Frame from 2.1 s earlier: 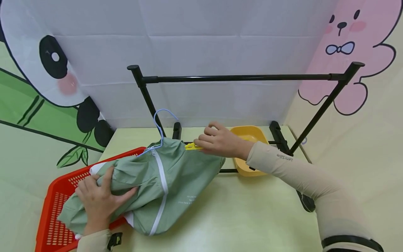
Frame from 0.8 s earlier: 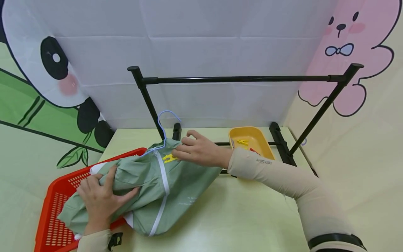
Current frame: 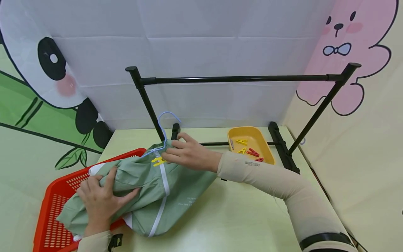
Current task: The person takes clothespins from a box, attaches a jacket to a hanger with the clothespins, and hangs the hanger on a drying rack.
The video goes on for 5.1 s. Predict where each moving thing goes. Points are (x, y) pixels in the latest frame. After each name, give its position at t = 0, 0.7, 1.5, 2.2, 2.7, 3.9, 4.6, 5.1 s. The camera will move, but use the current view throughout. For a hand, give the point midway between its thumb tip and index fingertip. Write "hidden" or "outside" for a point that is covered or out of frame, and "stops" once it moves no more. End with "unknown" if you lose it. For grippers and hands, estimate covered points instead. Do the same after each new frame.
yellow clothespin: (160, 161) (152, 161) stops
light blue hanger: (165, 144) (169, 139) (173, 133) (177, 135) (177, 134) (177, 139) (177, 142) (176, 145)
left hand: (121, 178) (124, 176) (126, 176) stops
right hand: (159, 158) (153, 156) (149, 155) (150, 156) (149, 158) (154, 161) (161, 161) (168, 159)

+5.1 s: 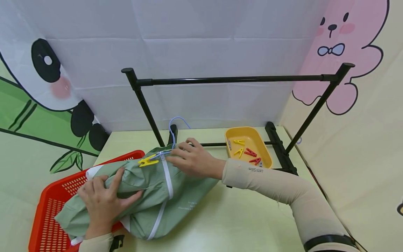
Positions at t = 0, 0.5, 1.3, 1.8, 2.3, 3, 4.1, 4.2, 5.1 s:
right hand: (165, 161) (173, 158) (179, 156) (183, 154) (188, 153) (192, 151) (203, 146) (204, 145) (212, 142)

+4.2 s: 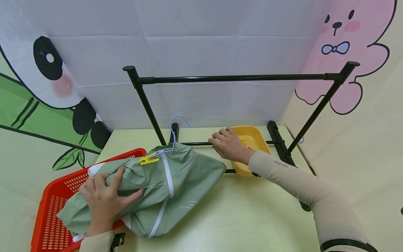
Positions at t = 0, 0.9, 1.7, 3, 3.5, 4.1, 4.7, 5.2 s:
right hand: (205, 143) (213, 141) (220, 137) (226, 137) (228, 137) (230, 136) (233, 137) (234, 138)

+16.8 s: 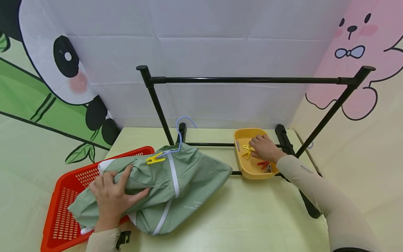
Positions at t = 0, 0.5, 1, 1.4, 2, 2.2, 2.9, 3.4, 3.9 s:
yellow clothespin: (249, 148) (245, 149) (242, 150) (239, 152) (234, 155) (233, 155) (231, 156) (229, 157) (226, 159)
right hand: (245, 150) (241, 150) (239, 151) (235, 153) (230, 155) (230, 156) (228, 157) (227, 158) (224, 160)

